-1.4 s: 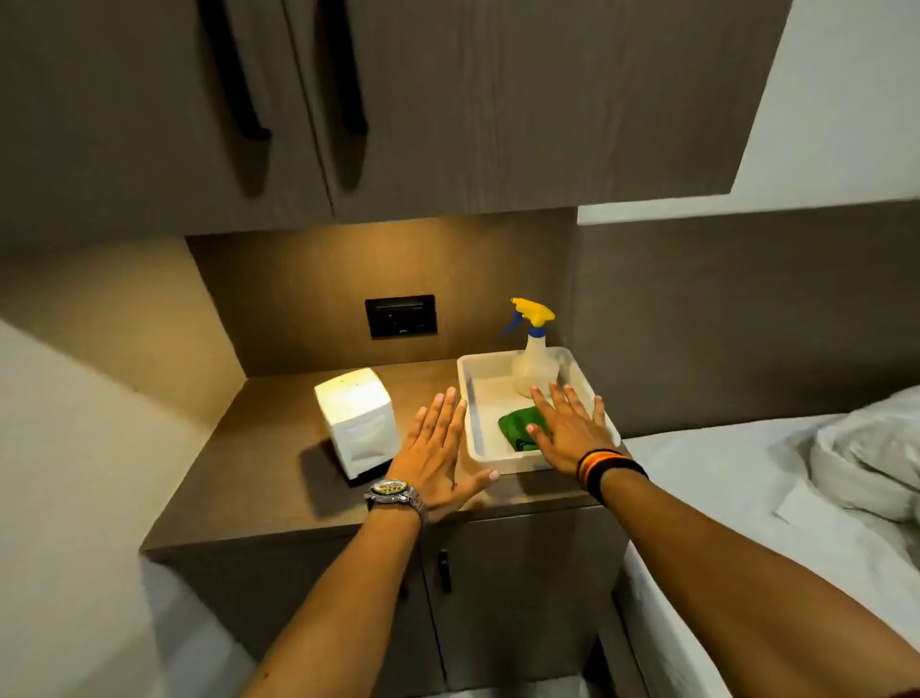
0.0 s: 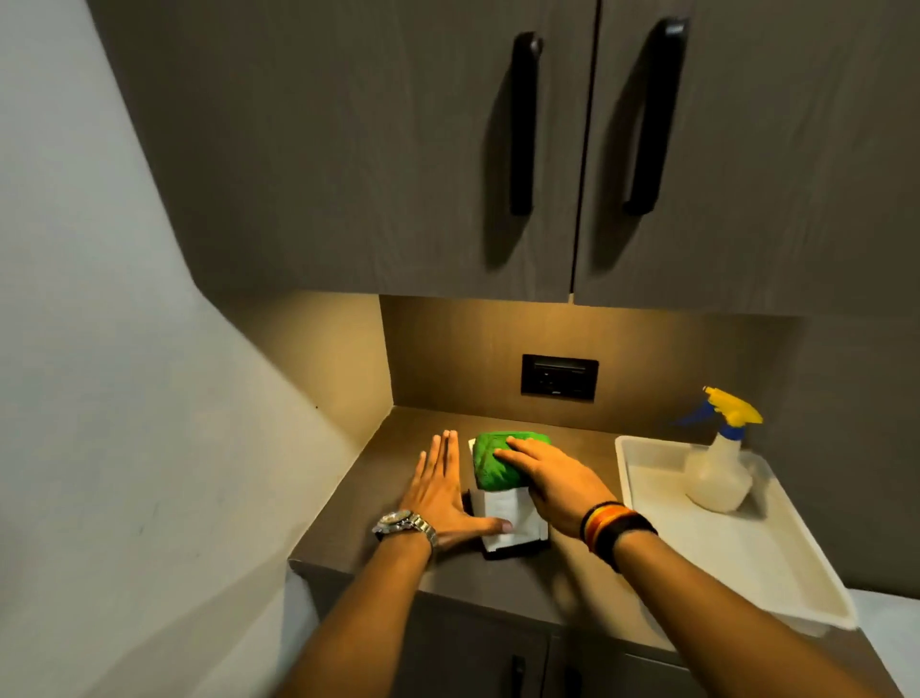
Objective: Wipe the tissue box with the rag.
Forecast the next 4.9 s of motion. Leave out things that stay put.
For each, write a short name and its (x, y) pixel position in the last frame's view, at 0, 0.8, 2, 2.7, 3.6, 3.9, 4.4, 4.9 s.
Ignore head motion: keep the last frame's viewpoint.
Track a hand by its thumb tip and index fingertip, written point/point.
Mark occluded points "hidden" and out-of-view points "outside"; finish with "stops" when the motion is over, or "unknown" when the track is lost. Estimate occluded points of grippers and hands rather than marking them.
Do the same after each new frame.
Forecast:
green rag: (502, 459) (488, 443) (509, 475) (508, 454) (508, 466) (520, 451) (517, 481) (581, 515)
left hand: (510, 520)/(450, 428) (529, 512)/(475, 441) (528, 504)/(470, 443) (536, 503)/(481, 448) (531, 505)/(472, 447) (529, 508)/(469, 447) (523, 515)/(473, 452) (507, 505)/(470, 420)
right hand: (530, 478)/(499, 443) (489, 451)/(491, 429) (495, 502)/(493, 452) (521, 474)/(492, 435) (532, 480)/(484, 454) (544, 462)/(498, 436) (532, 504)/(486, 475) (585, 535)/(595, 481)

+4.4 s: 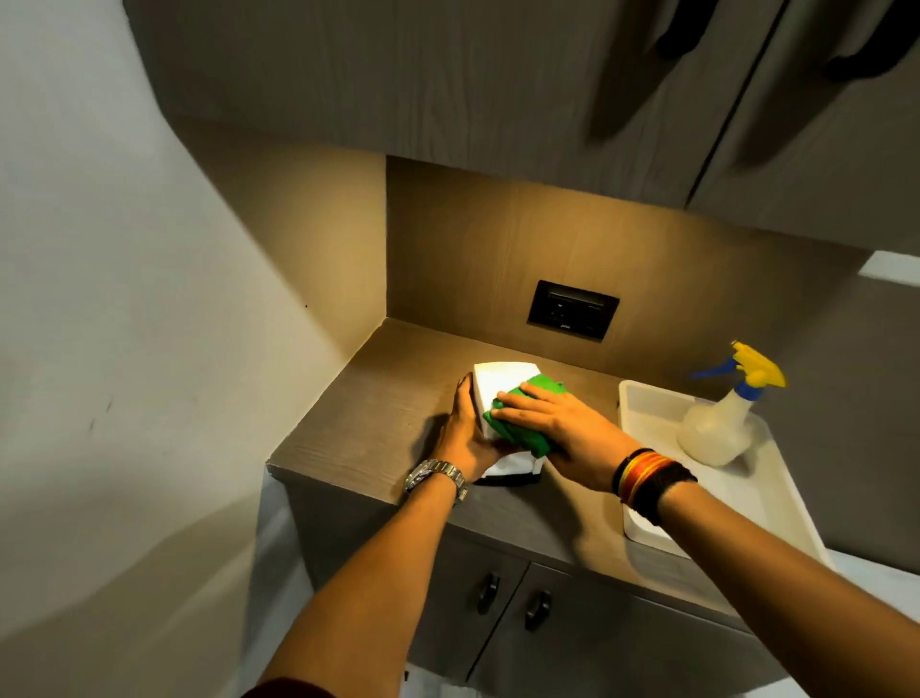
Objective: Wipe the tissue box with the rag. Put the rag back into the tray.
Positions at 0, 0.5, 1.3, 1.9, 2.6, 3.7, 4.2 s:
green rag: (526, 414) (587, 457) (531, 429) (540, 411) (534, 412) (587, 459) (691, 488)
left hand: (522, 448)/(475, 377) (513, 438)/(480, 344) (532, 394)/(529, 365) (531, 394)/(530, 366) (528, 391)/(524, 364) (528, 390)/(531, 362) (655, 482)/(647, 442)
right hand: (538, 440)/(494, 404) (588, 477)/(606, 424) (526, 459)/(550, 411) (535, 443)/(551, 390) (537, 455)/(555, 390) (601, 502)/(604, 423) (699, 494)/(700, 455)

